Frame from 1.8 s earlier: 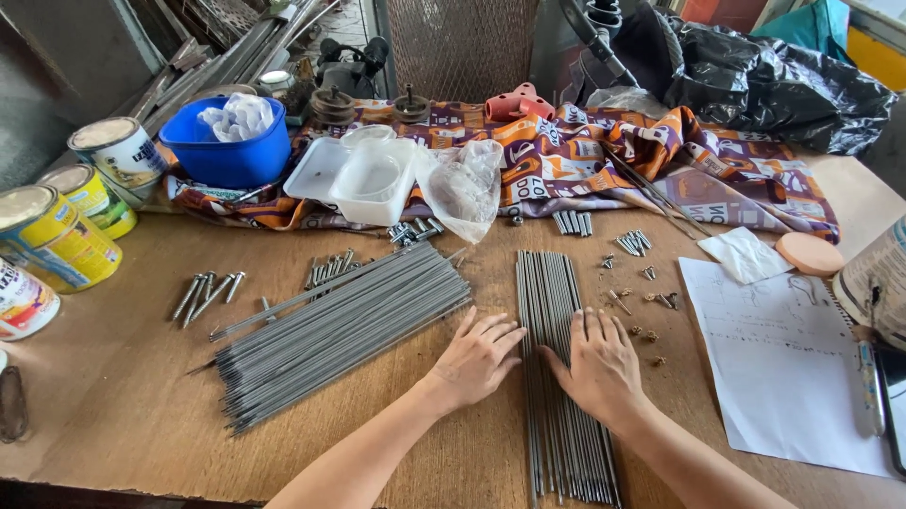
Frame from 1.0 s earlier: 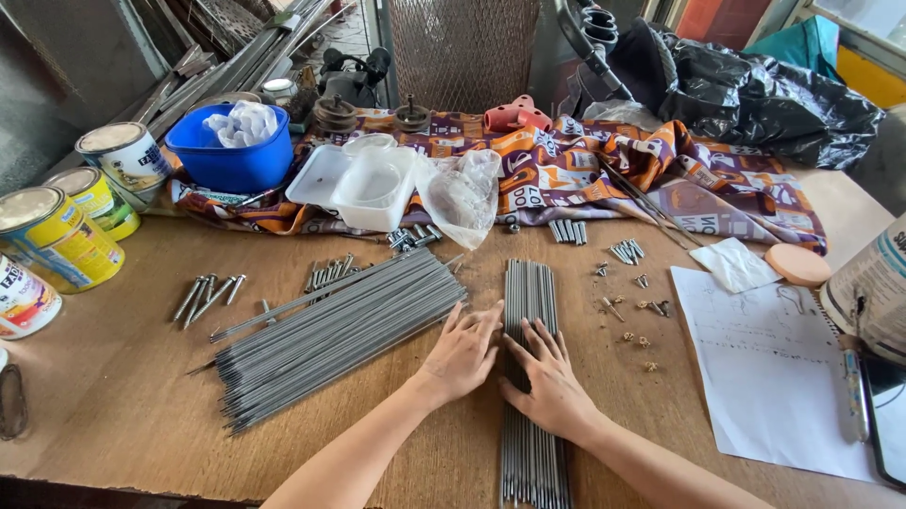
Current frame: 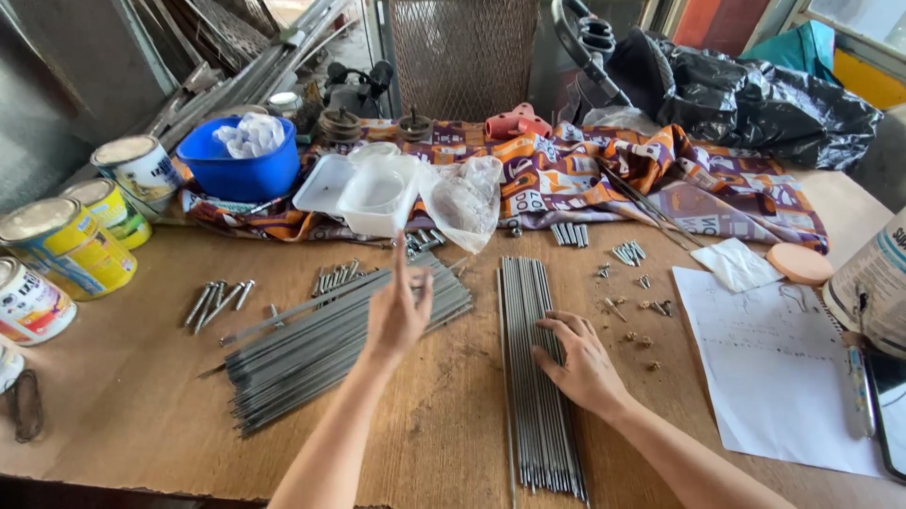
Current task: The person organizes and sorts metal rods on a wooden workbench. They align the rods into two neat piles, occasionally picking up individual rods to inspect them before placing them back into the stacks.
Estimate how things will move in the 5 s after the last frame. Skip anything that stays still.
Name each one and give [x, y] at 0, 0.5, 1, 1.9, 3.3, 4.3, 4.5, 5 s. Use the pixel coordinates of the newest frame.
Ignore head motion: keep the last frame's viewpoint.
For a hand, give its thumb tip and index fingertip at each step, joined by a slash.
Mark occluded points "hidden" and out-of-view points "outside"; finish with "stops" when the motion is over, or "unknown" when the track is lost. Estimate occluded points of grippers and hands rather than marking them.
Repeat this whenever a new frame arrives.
left hand: [431, 280]/[399, 232] [437, 293]/[411, 246] [441, 298]/[419, 251] [555, 408]/[555, 354] [565, 433]/[554, 370] [564, 431]/[554, 372] [563, 429]/[559, 370] [561, 428]/[552, 369]
right hand: [534, 350]/[536, 323] [556, 347]/[561, 337] [555, 351]/[572, 361] [564, 356]/[576, 361] [553, 340]/[566, 345] [546, 338]/[555, 338] stops

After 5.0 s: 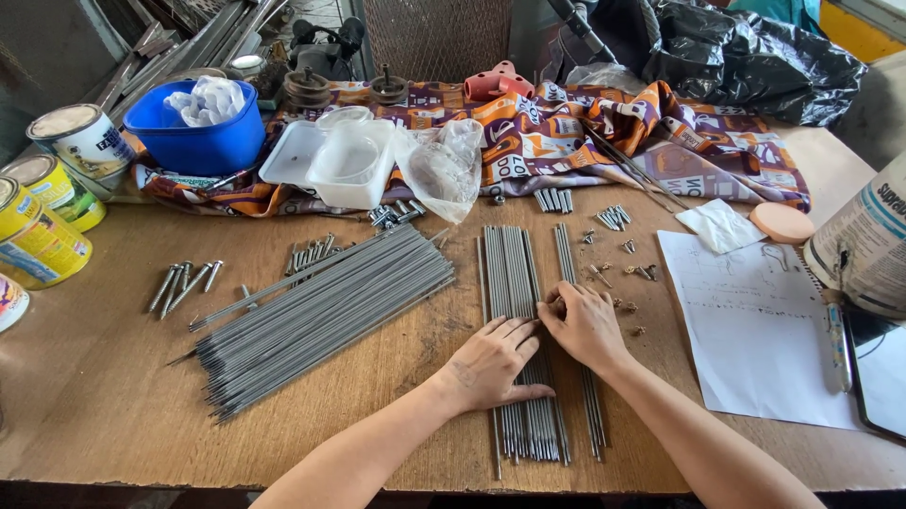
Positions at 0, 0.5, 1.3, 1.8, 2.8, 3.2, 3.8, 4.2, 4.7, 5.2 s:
bundle of grey metal rods: [521, 338] [518, 337] [517, 338] [514, 338] [513, 338] [513, 338] [514, 339] [512, 338] [517, 338] [540, 337]
right hand: [539, 309]/[547, 307] [545, 311]/[545, 303] [537, 309]/[547, 299] [537, 302]/[543, 297] [535, 306]/[533, 299] [547, 308]/[545, 297] [529, 306]/[538, 297] stops

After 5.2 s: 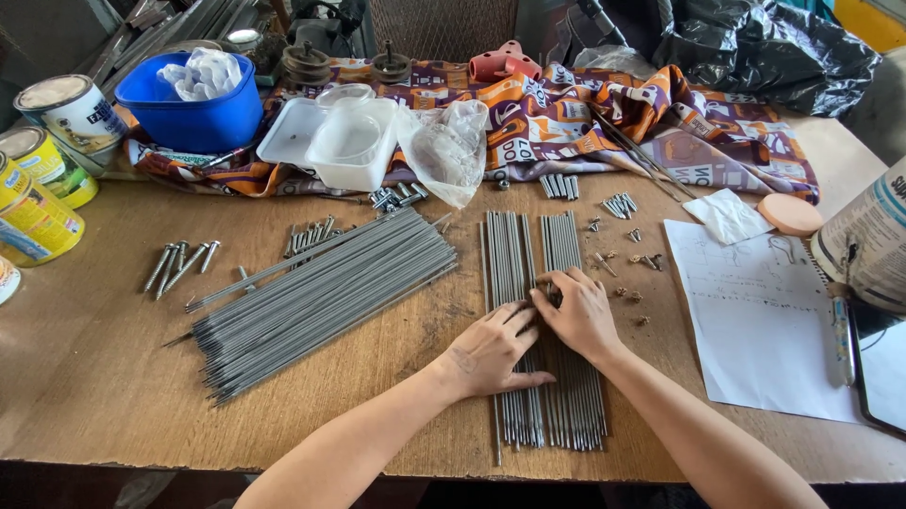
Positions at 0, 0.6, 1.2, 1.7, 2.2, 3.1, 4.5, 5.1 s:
bundle of grey metal rods: [544, 325] [549, 327] [553, 326] [558, 326] stops
left hand: [549, 384]/[537, 328] [551, 383]/[530, 324] [545, 376]/[529, 323] [546, 376]/[529, 323] [545, 374]/[528, 322] [544, 375]/[528, 319] [532, 349]/[519, 320] [535, 351]/[522, 316]

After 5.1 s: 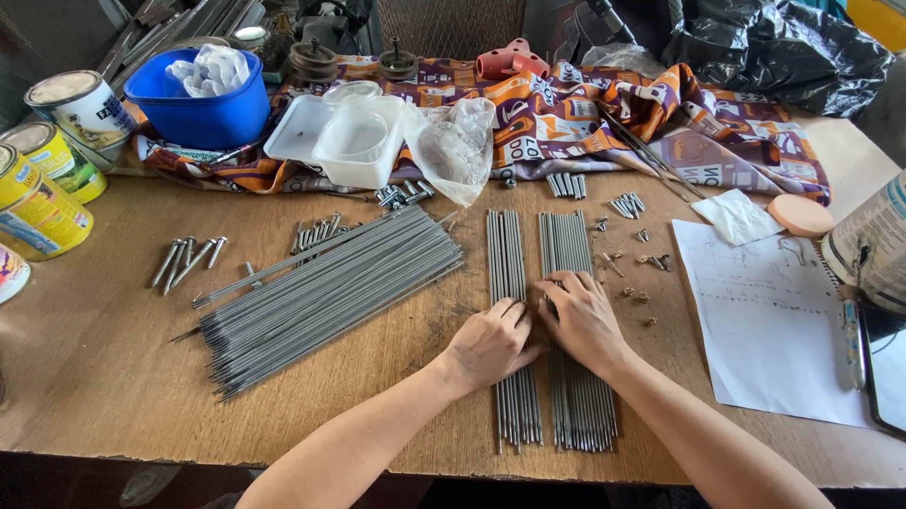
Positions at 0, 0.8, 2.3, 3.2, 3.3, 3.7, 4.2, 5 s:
left hand: [541, 351]/[528, 315] [534, 346]/[523, 318] [533, 347]/[522, 327] [524, 337]/[524, 321] [520, 333]/[525, 318] [518, 332]/[523, 321] [521, 335]/[514, 325] [516, 329]/[511, 306]
right hand: [542, 302]/[539, 288] [540, 302]/[538, 296] [535, 307]/[526, 294] [530, 304]/[526, 292] [528, 304]/[526, 289] [527, 304]/[524, 285] stops

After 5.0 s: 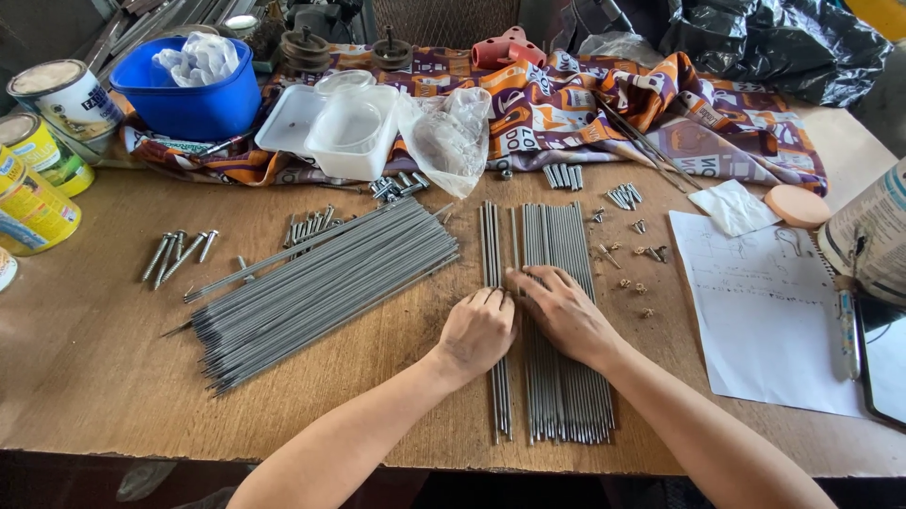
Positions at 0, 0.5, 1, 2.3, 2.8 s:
left hand: [512, 322]/[507, 299] [495, 309]/[502, 265] [499, 309]/[500, 278] [492, 302]/[493, 257] [486, 304]/[498, 250]
right hand: [527, 299]/[514, 279] [528, 308]/[507, 287] [517, 311]/[523, 298] [508, 315]/[507, 298] [502, 332]/[491, 312]

